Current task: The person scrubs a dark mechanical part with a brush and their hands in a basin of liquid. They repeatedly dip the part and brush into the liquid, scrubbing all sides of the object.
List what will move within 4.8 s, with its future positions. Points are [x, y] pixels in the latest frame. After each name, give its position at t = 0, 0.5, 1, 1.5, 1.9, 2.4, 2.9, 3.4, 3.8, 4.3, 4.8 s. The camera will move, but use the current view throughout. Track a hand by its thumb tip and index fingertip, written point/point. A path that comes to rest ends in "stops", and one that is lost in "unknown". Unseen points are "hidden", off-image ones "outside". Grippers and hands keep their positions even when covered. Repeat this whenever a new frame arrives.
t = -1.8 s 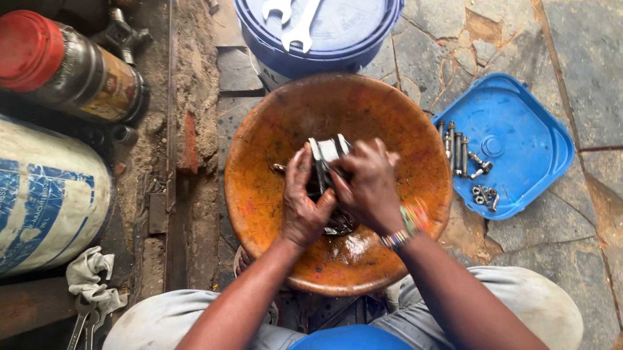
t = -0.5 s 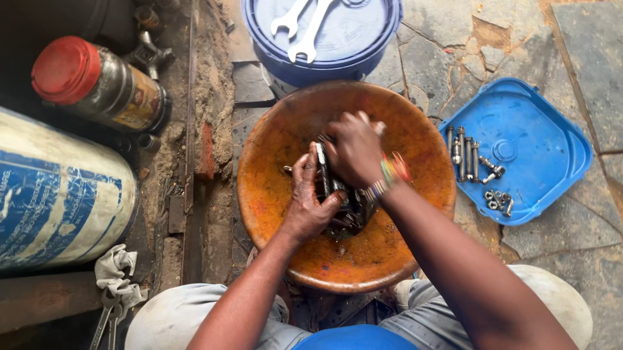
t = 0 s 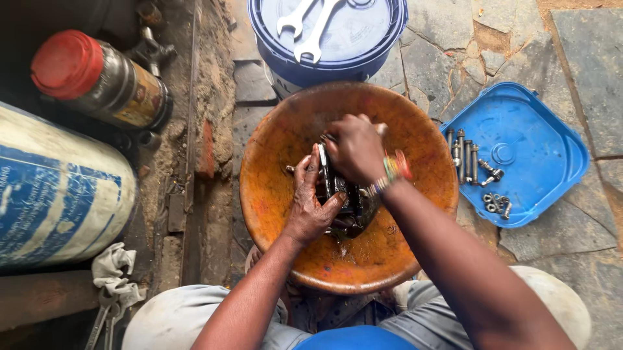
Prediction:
small grey scrubbing brush: [380, 129] [378, 125] [397, 151] [393, 151] [391, 151] [350, 145] [349, 129] [354, 143] hidden hidden hidden
left hand: [347, 196]/[313, 144] [347, 211]/[308, 142] [347, 226]/[333, 146] [347, 218]/[332, 147] [349, 218]/[328, 146] [342, 216]/[331, 144] [344, 214]/[330, 143] stops
right hand: [328, 142]/[331, 137] [326, 139]/[329, 134] [340, 161]/[344, 158] [340, 169]/[343, 166] [336, 159]/[342, 156] [347, 147]/[354, 138] [346, 132]/[353, 125] [347, 149]/[358, 145] [346, 189]/[354, 188] [345, 173]/[350, 168] [340, 141]/[341, 134]

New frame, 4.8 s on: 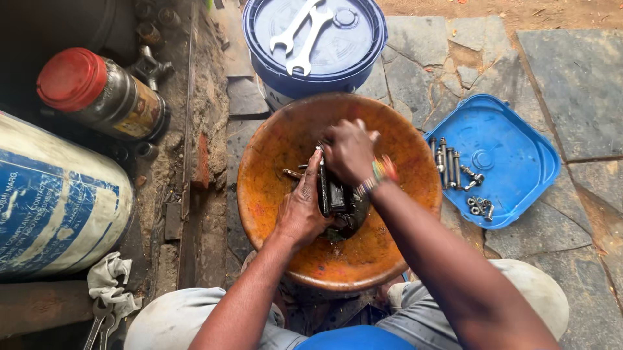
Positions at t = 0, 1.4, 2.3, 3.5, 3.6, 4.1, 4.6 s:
dark metal mechanical part: [336, 192] [337, 179] [332, 179] [334, 184] [329, 185] [331, 182] [338, 189]
small grey scrubbing brush: hidden hidden hidden [338, 149] [336, 153] [356, 145] [374, 137]
left hand: [336, 213]/[314, 146] [329, 202]/[312, 149] [326, 206]/[308, 147] [333, 209]/[309, 148] stops
right hand: [327, 146]/[327, 140] [333, 204]/[331, 195] [326, 188]/[333, 191] [342, 163]/[343, 157] [336, 165]/[336, 161] [342, 208]/[336, 181] [335, 146]/[331, 143]

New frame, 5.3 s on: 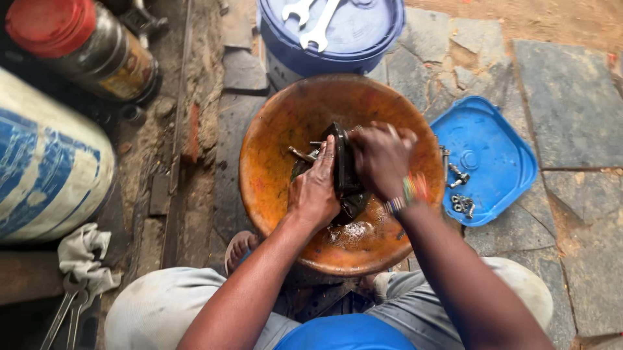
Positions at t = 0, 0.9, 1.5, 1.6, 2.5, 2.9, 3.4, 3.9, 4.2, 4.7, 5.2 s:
small grey scrubbing brush: hidden [345, 130] [339, 134] [334, 142] [353, 137] [353, 132] [350, 144] [383, 158] [355, 129] [364, 144] [363, 174]
left hand: [332, 191]/[324, 135] [339, 192]/[328, 135] [337, 199]/[327, 139] [334, 196]/[325, 137] [338, 197]/[329, 138] [337, 195]/[325, 137] [338, 200]/[326, 140] [342, 201]/[327, 133] [339, 191]/[335, 132] [334, 187]/[328, 131] [331, 186]/[328, 130]
right hand: [351, 146]/[348, 141] [345, 131]/[345, 124] [341, 139]/[339, 131] [340, 135]/[342, 132] [347, 147]/[348, 122] [353, 133]/[353, 125] [349, 146]/[349, 146] [382, 148]/[377, 137] [355, 122]/[359, 120] [357, 144]/[369, 147] [359, 166]/[369, 173]

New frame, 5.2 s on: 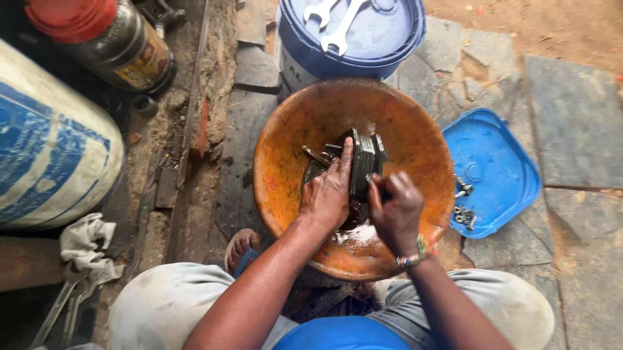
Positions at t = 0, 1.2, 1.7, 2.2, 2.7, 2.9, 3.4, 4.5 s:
dark metal mechanical part: [360, 172] [359, 169] [365, 174] [360, 178] [376, 183] [374, 189] [365, 187] [368, 184]
small grey scrubbing brush: [378, 184] [380, 152] [399, 205] [428, 162] [424, 163] [388, 168] [367, 149] [375, 143]
left hand: [344, 193]/[347, 136] [355, 194]/[345, 128] [359, 195]/[350, 129] [367, 193]/[342, 141] [384, 204]/[356, 145] [387, 211]/[360, 144] [381, 204]/[361, 136] [379, 201]/[368, 128]
right hand: [375, 175]/[384, 183] [373, 150]/[386, 156] [402, 192]/[401, 184] [438, 169]/[438, 144] [421, 173]/[424, 149] [391, 173]/[388, 156] [378, 168]/[368, 159] [381, 143]/[372, 138]

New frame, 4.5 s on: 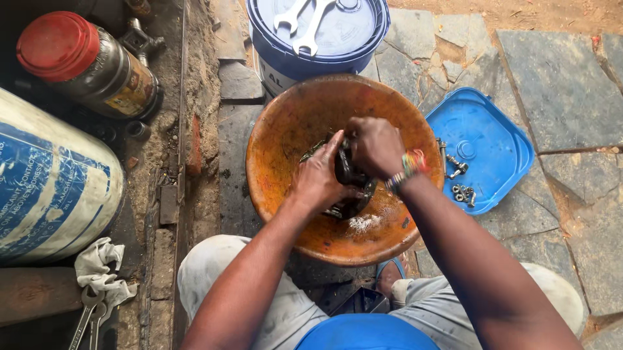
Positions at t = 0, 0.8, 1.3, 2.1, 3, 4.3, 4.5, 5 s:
small grey scrubbing brush: [349, 135] [348, 138] [351, 148] [349, 174] [350, 145] [355, 188] [357, 193] [350, 197]
left hand: [362, 192]/[340, 121] [363, 213]/[334, 126] [363, 206]/[337, 132] [363, 206]/[337, 132] [370, 203]/[335, 133] [368, 200]/[335, 133] [366, 212]/[338, 136] [362, 208]/[330, 138]
right hand: [355, 134]/[346, 131] [351, 139]/[348, 131] [347, 159]/[351, 158] [346, 174]/[346, 170] [347, 156]/[351, 154] [359, 192]/[362, 186] [364, 202]/[367, 193] [354, 202]/[356, 194]

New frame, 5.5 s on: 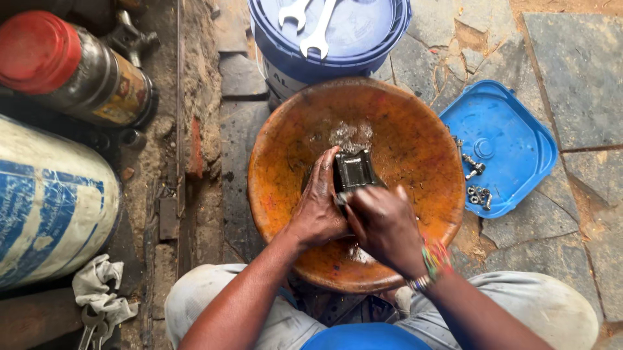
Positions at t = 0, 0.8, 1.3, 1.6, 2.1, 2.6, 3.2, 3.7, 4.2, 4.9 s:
dark metal mechanical part: [352, 183] [344, 192] [354, 188] [355, 186] [356, 189] [358, 189] [363, 185] [359, 182] stops
small grey scrubbing brush: [344, 198] [335, 153] [377, 164] [375, 179] [373, 184] [369, 173] [412, 194] [366, 193] [363, 194] [360, 179]
left hand: [366, 222]/[333, 147] [371, 227]/[337, 148] [367, 223]/[335, 144] [367, 222]/[336, 150] [368, 223]/[332, 147] [370, 221]/[335, 146] [377, 241]/[339, 141] [369, 222]/[345, 149] [370, 216]/[345, 149] [368, 226]/[341, 149]
right hand: [346, 207]/[357, 206] [341, 161]/[346, 159] [371, 162]/[382, 161] [373, 184]/[387, 192] [372, 192]/[382, 194] [368, 185]/[372, 176] [414, 205]/[416, 190] [364, 199]/[360, 186] [362, 207]/[359, 192] [364, 196]/[360, 182]

